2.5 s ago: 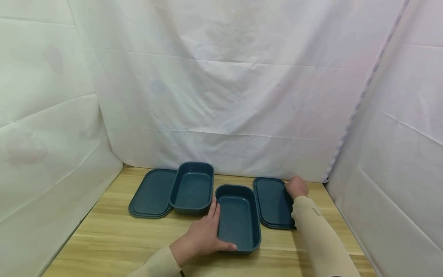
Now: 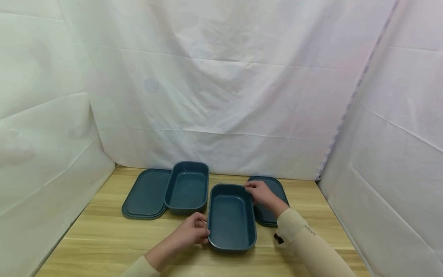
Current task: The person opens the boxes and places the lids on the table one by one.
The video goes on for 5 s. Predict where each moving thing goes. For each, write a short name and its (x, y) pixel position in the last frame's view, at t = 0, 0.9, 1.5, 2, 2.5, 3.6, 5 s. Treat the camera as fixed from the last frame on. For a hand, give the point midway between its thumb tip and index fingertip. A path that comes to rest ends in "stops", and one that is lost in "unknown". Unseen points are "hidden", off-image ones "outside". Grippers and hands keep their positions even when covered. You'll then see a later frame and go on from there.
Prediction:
dark teal rectangular box: (231, 217) (231, 216) (231, 217) (231, 216) (232, 214) (232, 205) (233, 194)
left hand: (209, 230) (208, 229) (208, 228) (208, 228) (209, 224) (210, 213) (212, 199)
right hand: (245, 189) (245, 190) (247, 187) (247, 186) (248, 185) (249, 179) (247, 172)

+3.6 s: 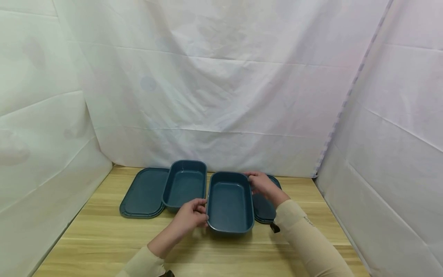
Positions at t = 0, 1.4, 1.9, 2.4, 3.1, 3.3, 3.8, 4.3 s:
dark teal rectangular box: (230, 203) (231, 192) (232, 190) stops
left hand: (208, 211) (210, 198) (213, 195) (212, 192) stops
right hand: (247, 177) (245, 171) (246, 168) stops

